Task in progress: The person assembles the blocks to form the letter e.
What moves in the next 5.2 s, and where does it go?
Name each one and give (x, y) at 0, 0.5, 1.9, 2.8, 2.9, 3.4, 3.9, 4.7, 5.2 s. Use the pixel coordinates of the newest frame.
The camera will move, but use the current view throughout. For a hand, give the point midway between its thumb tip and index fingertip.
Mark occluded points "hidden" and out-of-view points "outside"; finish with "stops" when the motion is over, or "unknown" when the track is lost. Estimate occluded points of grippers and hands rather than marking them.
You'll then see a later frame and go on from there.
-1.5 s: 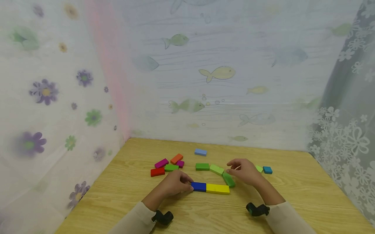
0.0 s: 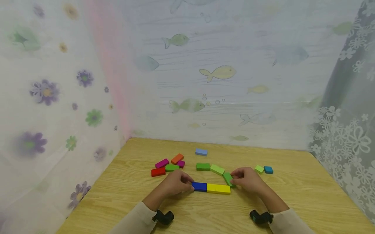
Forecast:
light blue block: (202, 152) (202, 152) (202, 152) (199, 157) (200, 157) (200, 156) (194, 154) (190, 161) (190, 165)
left hand: (192, 187) (193, 182) (195, 151) (194, 154) (195, 154) (194, 155) (190, 155) (186, 164) (186, 169)

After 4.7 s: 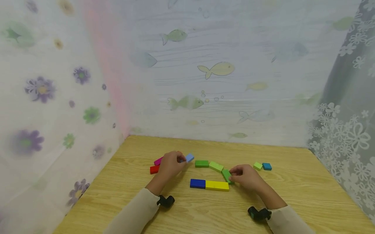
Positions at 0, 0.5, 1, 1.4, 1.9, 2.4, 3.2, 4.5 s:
light blue block: (189, 159) (189, 162) (190, 166) stops
left hand: (185, 162) (185, 167) (186, 171) (186, 172) (186, 172) (187, 172) (187, 172) (167, 157)

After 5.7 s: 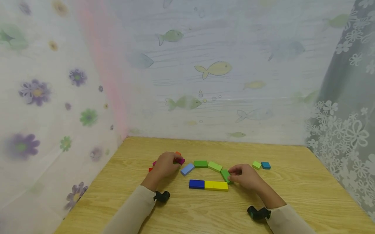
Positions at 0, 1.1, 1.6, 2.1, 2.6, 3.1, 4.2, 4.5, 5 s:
small square magenta block: (182, 161) (180, 163) (178, 160) (179, 162) (182, 170) (184, 177) (185, 183) stops
left hand: (179, 163) (179, 163) (178, 162) (179, 164) (181, 172) (183, 180) (184, 185) stops

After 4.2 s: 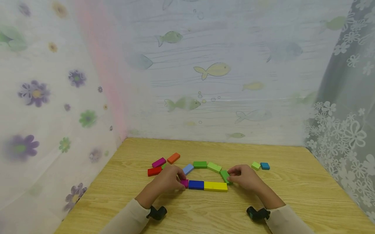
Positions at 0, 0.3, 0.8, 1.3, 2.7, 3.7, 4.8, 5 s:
red block: (154, 172) (154, 172) (154, 172) (154, 172) (155, 171) (157, 171) (167, 173) (171, 175)
left hand: (184, 185) (184, 186) (184, 186) (184, 186) (156, 170) (153, 172) (165, 175) (169, 177)

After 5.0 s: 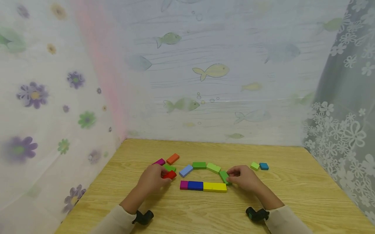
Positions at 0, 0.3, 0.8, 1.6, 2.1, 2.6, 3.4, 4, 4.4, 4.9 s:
red block: (170, 175) (173, 178) (175, 180) stops
left hand: (168, 178) (171, 181) (173, 182) (173, 181) (174, 180) (174, 180) (174, 180) (174, 180) (169, 173) (165, 168)

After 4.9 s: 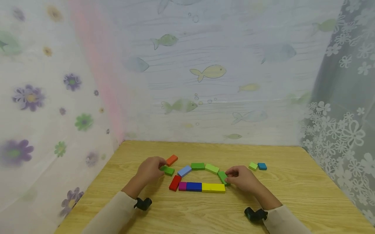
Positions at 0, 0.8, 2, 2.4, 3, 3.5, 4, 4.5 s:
green block: (168, 170) (168, 171) (163, 179) (165, 190) (170, 196) (169, 200) (172, 200) (175, 200)
left hand: (163, 169) (165, 171) (161, 182) (163, 194) (169, 200) (167, 195) (169, 191) (170, 191)

